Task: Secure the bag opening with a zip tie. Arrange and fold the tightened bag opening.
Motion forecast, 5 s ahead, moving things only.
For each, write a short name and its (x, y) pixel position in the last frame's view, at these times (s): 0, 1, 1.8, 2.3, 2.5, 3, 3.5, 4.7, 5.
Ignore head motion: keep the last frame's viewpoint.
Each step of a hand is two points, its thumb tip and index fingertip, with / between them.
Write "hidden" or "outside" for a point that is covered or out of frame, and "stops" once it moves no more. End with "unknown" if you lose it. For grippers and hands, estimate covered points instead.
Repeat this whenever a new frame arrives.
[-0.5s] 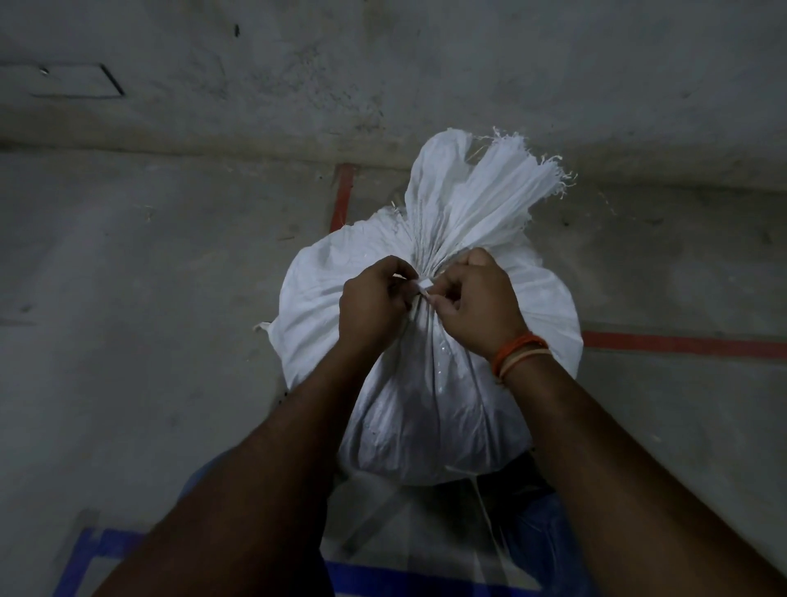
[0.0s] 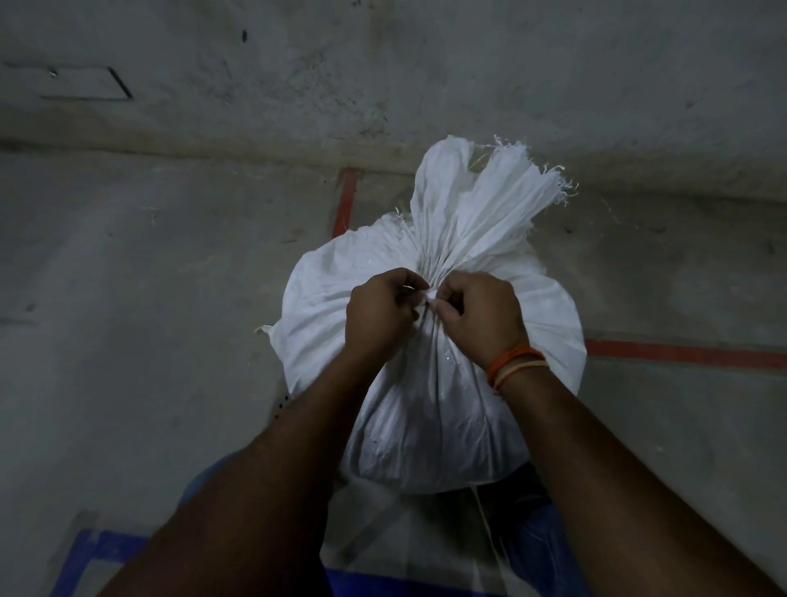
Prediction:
white woven sack: (430, 353) (426, 352) (445, 320) (445, 375) (447, 370) (443, 373) (439, 368) (430, 377) (432, 376)
white zip tie: (429, 295) (435, 298) (447, 295) (450, 342) (446, 332) (452, 330) (445, 321) (442, 316) (432, 337)
left hand: (418, 294)/(424, 291) (433, 247)/(402, 236) (549, 3)/outside outside/(479, 103) (466, 73)/(459, 101) (539, 111)/(435, 85) (463, 135)/(452, 157) (424, 225)/(414, 258) (409, 243)/(413, 274)
right hand: (433, 300)/(441, 304) (445, 246)/(467, 251) (532, 24)/(501, 39) outside/(505, 56) (539, 85)/outside (525, 108)/(516, 179) (499, 116)/(503, 139) (457, 265)/(465, 229) (429, 321)/(459, 253)

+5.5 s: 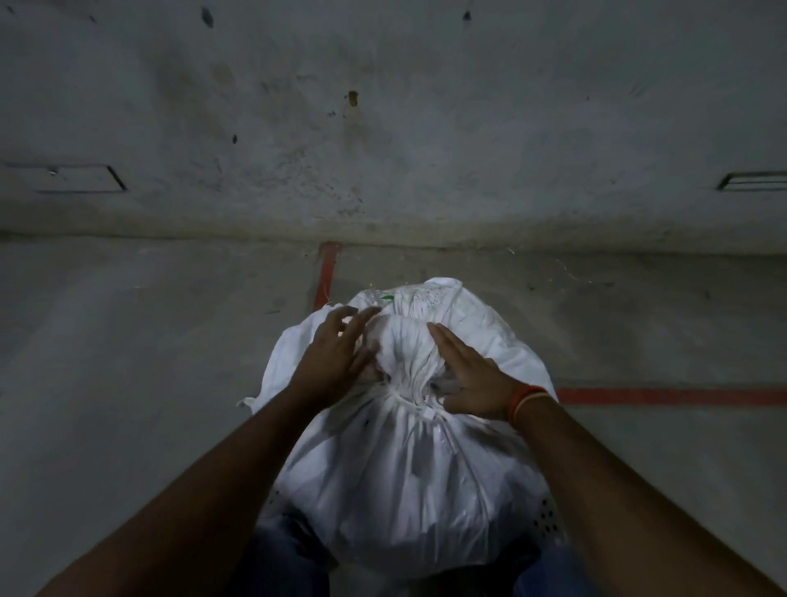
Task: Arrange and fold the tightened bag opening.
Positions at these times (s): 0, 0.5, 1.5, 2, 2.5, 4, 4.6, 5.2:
white woven sack: (406, 431) (408, 427) (418, 189) hidden hidden outside outside outside
white zip tie: (416, 406) (415, 394) (441, 95) hidden hidden outside outside outside
left hand: (383, 344)/(378, 307) (375, 397)/(370, 321) (365, 73)/(357, 81) unknown
right hand: (438, 404)/(429, 320) (433, 396)/(439, 328) (488, 86)/(492, 103) unknown

